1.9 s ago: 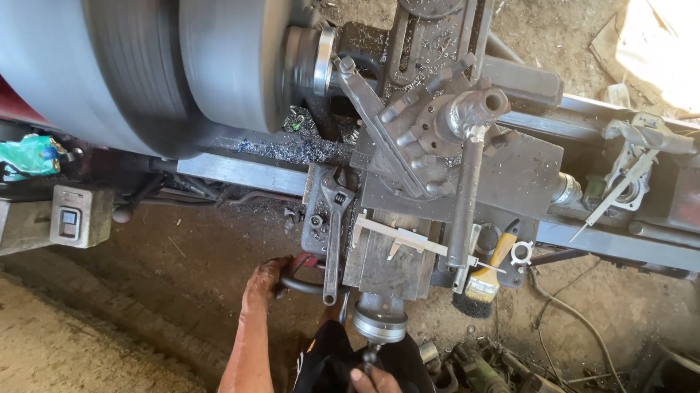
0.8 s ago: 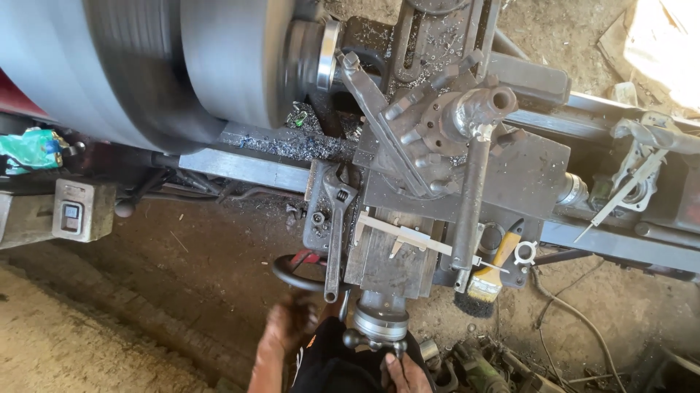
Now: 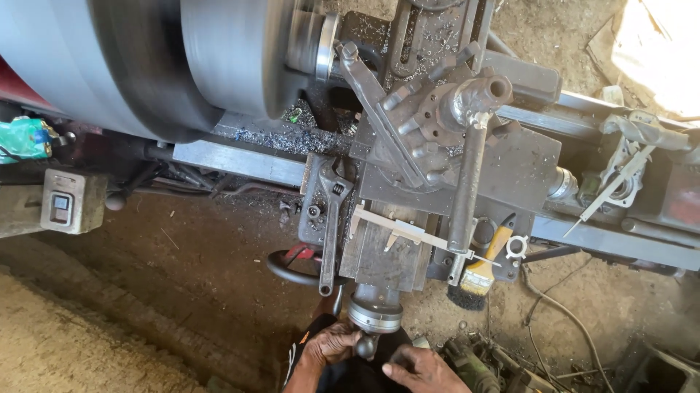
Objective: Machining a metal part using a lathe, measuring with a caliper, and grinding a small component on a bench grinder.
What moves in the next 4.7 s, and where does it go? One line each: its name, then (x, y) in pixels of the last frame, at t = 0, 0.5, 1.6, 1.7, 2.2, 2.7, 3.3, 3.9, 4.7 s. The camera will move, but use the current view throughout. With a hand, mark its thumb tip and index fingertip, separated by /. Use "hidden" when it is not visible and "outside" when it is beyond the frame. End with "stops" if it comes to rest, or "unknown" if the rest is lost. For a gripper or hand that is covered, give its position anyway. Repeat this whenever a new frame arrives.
left hand: (361, 338)/(382, 328) (367, 344)/(377, 336) (382, 347)/(378, 325) (382, 347)/(376, 326) (386, 346)/(359, 334) (386, 338)/(338, 329) (375, 345)/(354, 348) (372, 350)/(375, 364) (395, 353)/(394, 360)
right hand: (384, 367)/(392, 375) (385, 359)/(384, 335) (385, 350)/(381, 346) (385, 350)/(381, 344) (395, 351)/(389, 339) (389, 367)/(404, 337) (365, 357)/(377, 333) (355, 352)/(383, 323) (381, 355)/(360, 329)

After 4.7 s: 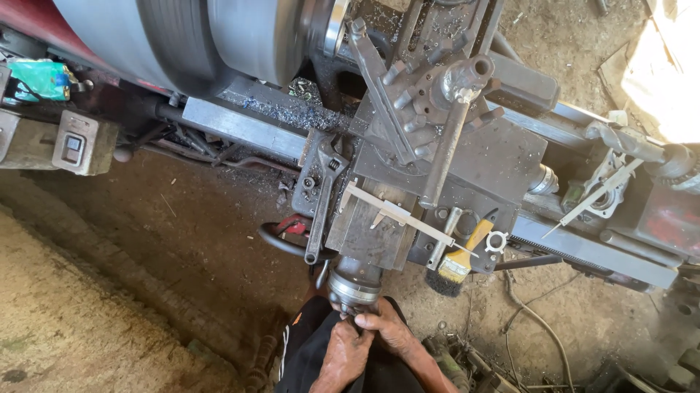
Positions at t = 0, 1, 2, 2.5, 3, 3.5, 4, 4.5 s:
left hand: (370, 323)/(369, 330) (371, 319)/(369, 323) (357, 347)/(350, 343) (352, 322)/(342, 311) (339, 303)/(328, 290) (334, 301)/(329, 296) (346, 301)/(334, 313) (351, 300)/(340, 308)
right hand: (355, 315)/(339, 293) (370, 316)/(366, 294) (334, 314)/(377, 285) (334, 312)/(369, 281) (347, 318)/(357, 282) (356, 319)/(348, 288) (363, 317)/(345, 286) (360, 313)/(353, 293)

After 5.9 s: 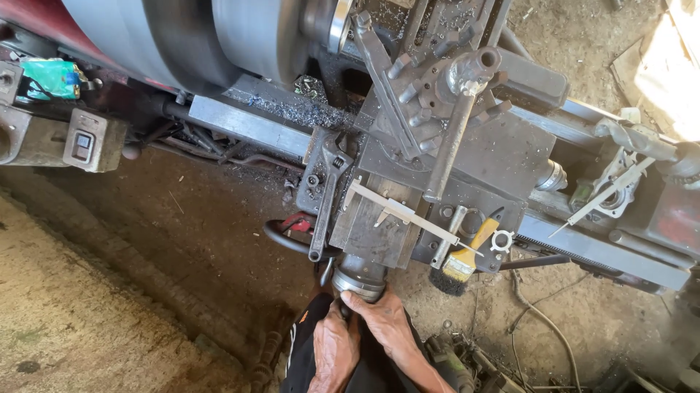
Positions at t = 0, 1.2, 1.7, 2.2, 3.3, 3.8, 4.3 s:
steel cross-slide ball crank with dial: (354, 300) (353, 301) (353, 301) (358, 297) (369, 295) (386, 289) (368, 299)
left hand: (356, 310)/(344, 304) (369, 306)/(366, 305) (372, 307)/(356, 292) (376, 302)/(347, 294) unknown
right hand: (343, 295)/(363, 278) (373, 303)/(354, 282) (379, 301)/(367, 290) (389, 307)/(388, 306) (371, 290)/(395, 270) (401, 296)/(395, 263) (388, 300)/(372, 261)

